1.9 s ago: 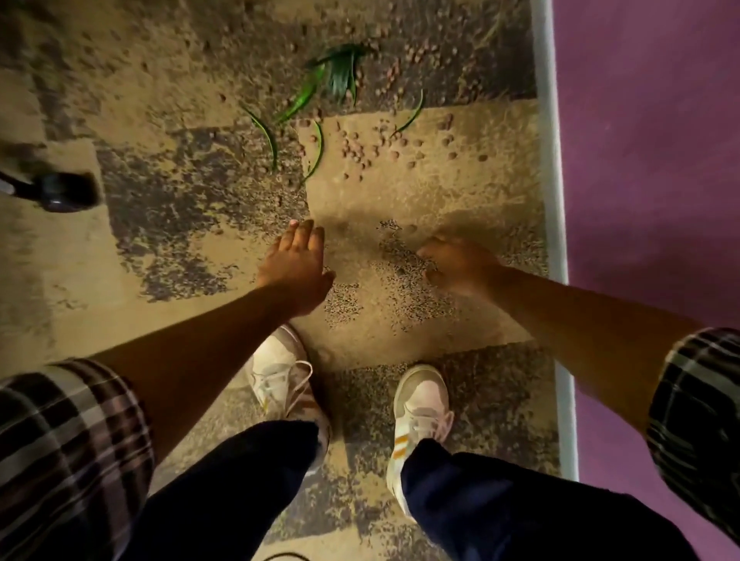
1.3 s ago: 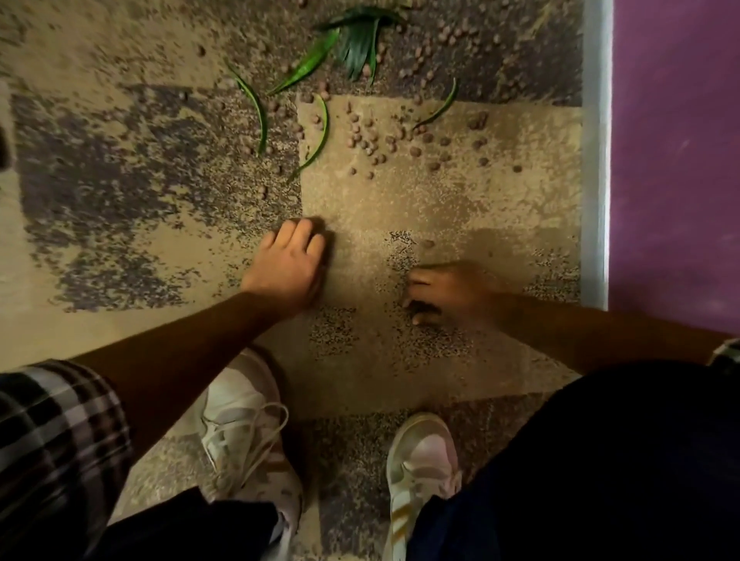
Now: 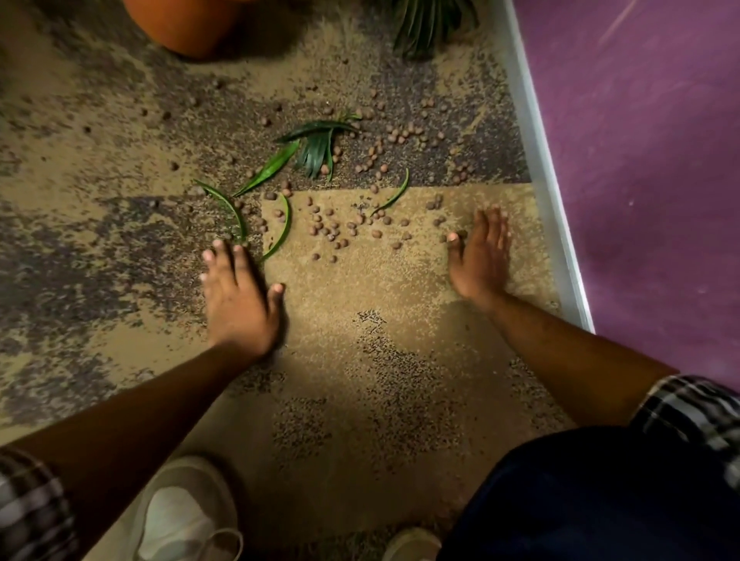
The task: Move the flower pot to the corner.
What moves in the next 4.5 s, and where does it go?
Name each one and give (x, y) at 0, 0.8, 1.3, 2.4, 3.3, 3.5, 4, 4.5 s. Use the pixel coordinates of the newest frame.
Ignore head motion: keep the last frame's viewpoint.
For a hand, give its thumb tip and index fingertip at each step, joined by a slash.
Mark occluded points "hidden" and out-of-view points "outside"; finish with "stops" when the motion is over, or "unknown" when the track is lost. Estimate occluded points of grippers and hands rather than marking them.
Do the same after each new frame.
orange flower pot with plant: (183, 23) (183, 23) (183, 23) (183, 23) outside outside outside outside
bunch of long green leaves: (249, 185) (293, 180) (288, 185) stops
curved narrow green leaf: (283, 228) (307, 217) (322, 210) (311, 226) stops
brown clay pebbles: (370, 197) (352, 218) (353, 222) (361, 202) stops
left hand: (280, 279)/(235, 246) (344, 295)/(323, 236) (332, 295)/(306, 234) outside outside outside outside outside
right hand: (455, 237)/(483, 210) (379, 255)/(377, 215) (375, 247)/(384, 204) outside outside outside outside outside

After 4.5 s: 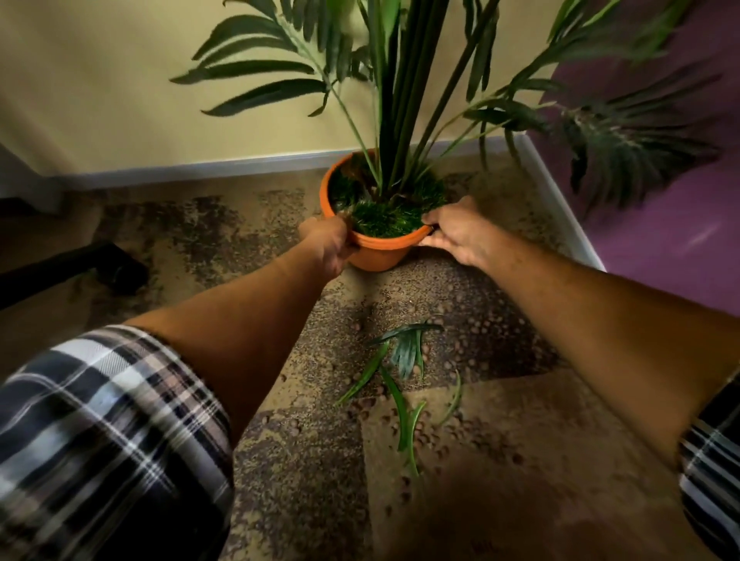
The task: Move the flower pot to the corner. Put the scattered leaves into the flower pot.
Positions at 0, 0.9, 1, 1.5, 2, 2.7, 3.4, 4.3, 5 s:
orange flower pot with plant: (382, 212) (370, 222) stops
dark green palm frond piece: (408, 344) (408, 344) (408, 344) (408, 344) (408, 344) (408, 344) (408, 344) (411, 351) (427, 291)
bunch of long green leaves: (382, 385) (382, 385) (382, 385) (382, 385) (382, 385) (382, 385) (382, 385) (388, 383) (381, 342)
brown clay pebbles: (451, 399) (451, 399) (451, 399) (451, 399) (451, 399) (451, 399) (442, 407) (429, 392) (429, 392)
left hand: (355, 226)/(347, 224) (332, 224)/(340, 229) (331, 222)/(337, 229) (299, 292)/(280, 300) (293, 363)/(255, 348) (258, 324)/(212, 323) (346, 374)/(319, 343) (400, 411)/(375, 370) (377, 337)/(383, 333)
right hand: (422, 225)/(432, 212) (405, 226)/(415, 219) (404, 225)/(414, 221) (451, 278)/(461, 262) (527, 339)/(552, 317) (484, 307)/(503, 280) (445, 367)/(450, 330) (424, 354)/(414, 339) (445, 292)/(421, 292)

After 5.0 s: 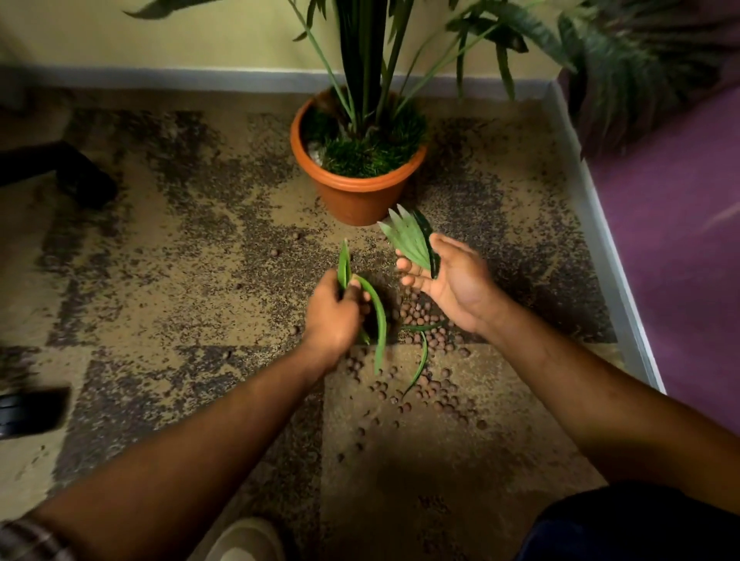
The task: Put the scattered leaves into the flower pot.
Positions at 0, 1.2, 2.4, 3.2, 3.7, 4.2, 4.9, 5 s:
dark green palm frond piece: (412, 238) (402, 93) (424, 111) stops
bunch of long green leaves: (356, 289) (300, 164) (339, 147) (326, 141) stops
curved narrow green leaf: (416, 329) (416, 329) (416, 329) (416, 329) (401, 342) (392, 357) (393, 358) (399, 359)
small thin green leaf: (421, 363) (421, 363) (421, 363) (421, 363) (421, 363) (421, 363) (411, 387) (409, 387)
brown clay pebbles: (422, 370) (422, 370) (422, 370) (422, 370) (400, 340) (398, 350) (394, 356) (394, 357)
left hand: (350, 281)/(358, 278) (284, 165)/(303, 167) (314, 109)/(317, 108) (247, 249)/(220, 238) (311, 339)/(296, 308) (335, 338)/(310, 297) (376, 359)/(367, 346) (385, 363)/(373, 353)
right hand: (431, 241)/(406, 239) (390, 129)/(390, 122) (375, 158)/(424, 136) (443, 254)/(463, 230) (411, 341)/(419, 299) (416, 358)/(438, 302) (408, 359)/(411, 342) (407, 359)/(417, 345)

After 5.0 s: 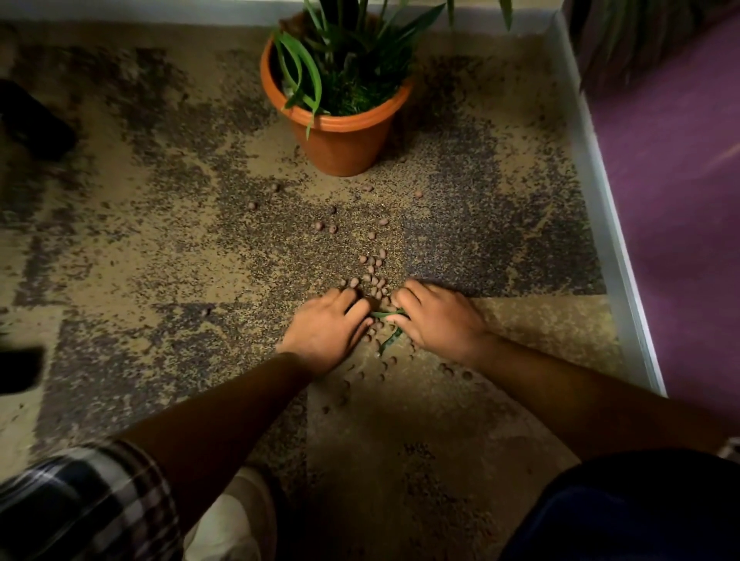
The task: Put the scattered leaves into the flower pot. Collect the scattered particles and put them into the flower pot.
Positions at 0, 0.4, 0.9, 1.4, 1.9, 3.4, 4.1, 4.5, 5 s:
curved narrow green leaf: (384, 313) (388, 280) (351, 265) (365, 206) (225, 19) (243, 137) stops
small thin green leaf: (391, 338) (396, 302) (409, 253) (413, 214) (422, 39) (342, 198) stops
brown clay pebbles: (379, 312) (388, 320) (390, 297) (403, 248) (414, 67) (377, 322) stops
left hand: (369, 318)/(358, 309) (367, 277)/(368, 295) (342, 268)/(365, 273) (351, 210)/(373, 226) (218, 40)/(239, 30) (277, 208)/(259, 196) (278, 242)/(245, 206) (310, 250)/(279, 207) (308, 298)/(269, 241)
right hand: (392, 314)/(403, 300) (389, 280)/(394, 287) (415, 262)/(404, 262) (420, 218)/(411, 211) (441, 64)/(410, 46) (423, 214)/(437, 190) (340, 266)/(337, 244) (349, 235)/(358, 202) (272, 236)/(262, 195)

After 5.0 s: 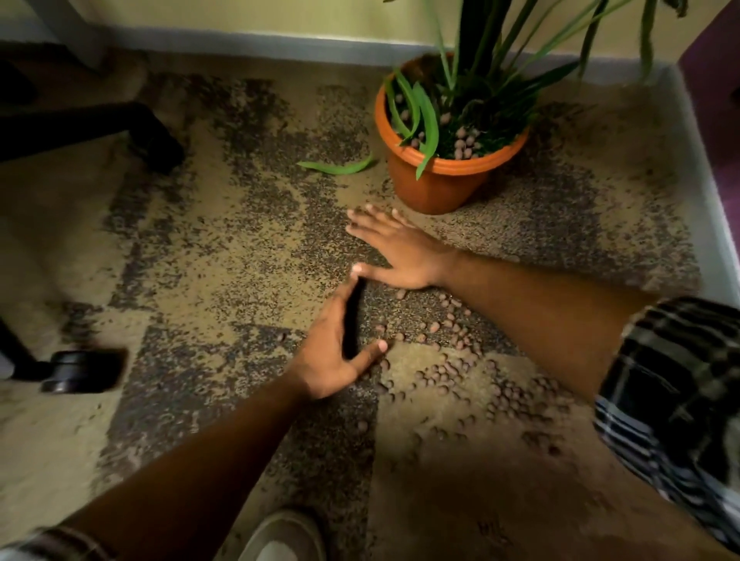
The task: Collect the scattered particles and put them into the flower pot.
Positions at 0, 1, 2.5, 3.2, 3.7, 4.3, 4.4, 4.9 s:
small thin green leaf: (437, 240) (437, 240) (415, 386) (435, 380) (449, 376) (436, 312) (437, 312) (415, 303)
brown clay pebbles: (451, 364) (451, 364) (437, 373) (443, 373) (453, 381) (469, 357) (471, 358) (473, 346)
left hand: (391, 341)/(354, 274) (400, 397)/(382, 342) (434, 428)/(433, 383) (450, 417)/(438, 389) (445, 384)/(432, 366) (454, 331)/(483, 349) (455, 327)/(494, 346) (440, 313)/(478, 316)
right hand: (356, 269)/(348, 226) (526, 343)/(529, 311) (470, 422)/(458, 393) (472, 422)/(467, 399) (479, 399)/(479, 384) (519, 346)/(499, 343) (513, 338)/(500, 345) (506, 323)/(495, 322)

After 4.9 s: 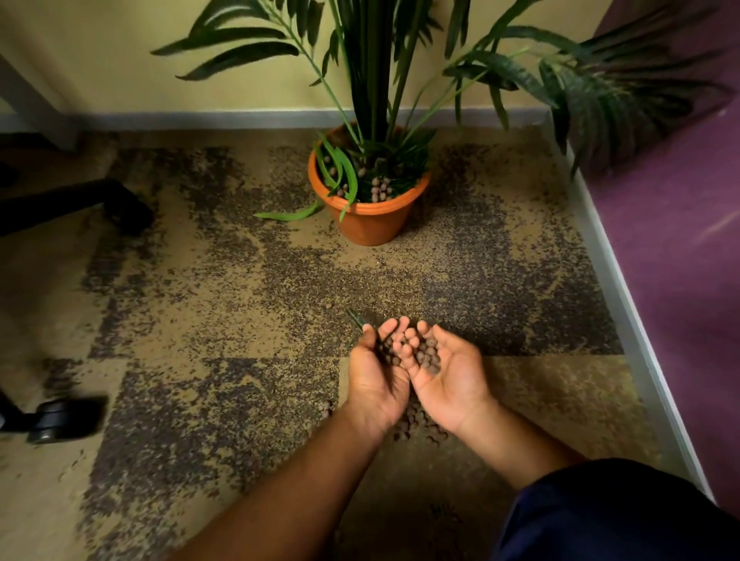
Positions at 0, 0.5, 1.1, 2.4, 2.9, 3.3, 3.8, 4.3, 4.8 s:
brown clay pebbles: (410, 350) (412, 234) (393, 166) (396, 389) (400, 405) (398, 388) (395, 407) stops
left hand: (376, 325)/(402, 323) (365, 212)/(377, 204) (318, 110)/(365, 130) (263, 219)/(285, 221) (338, 385)/(316, 343) (350, 430)/(328, 374) (360, 436)/(329, 365) (379, 426)/(354, 361) (387, 438)/(371, 375)
right hand: (428, 326)/(416, 325) (444, 206)/(413, 206) (426, 119)/(393, 141) (425, 233)/(417, 246) (342, 356)/(338, 314) (324, 327)/(317, 291) (391, 371)/(382, 350) (419, 413)/(424, 365) (394, 451)/(407, 384)

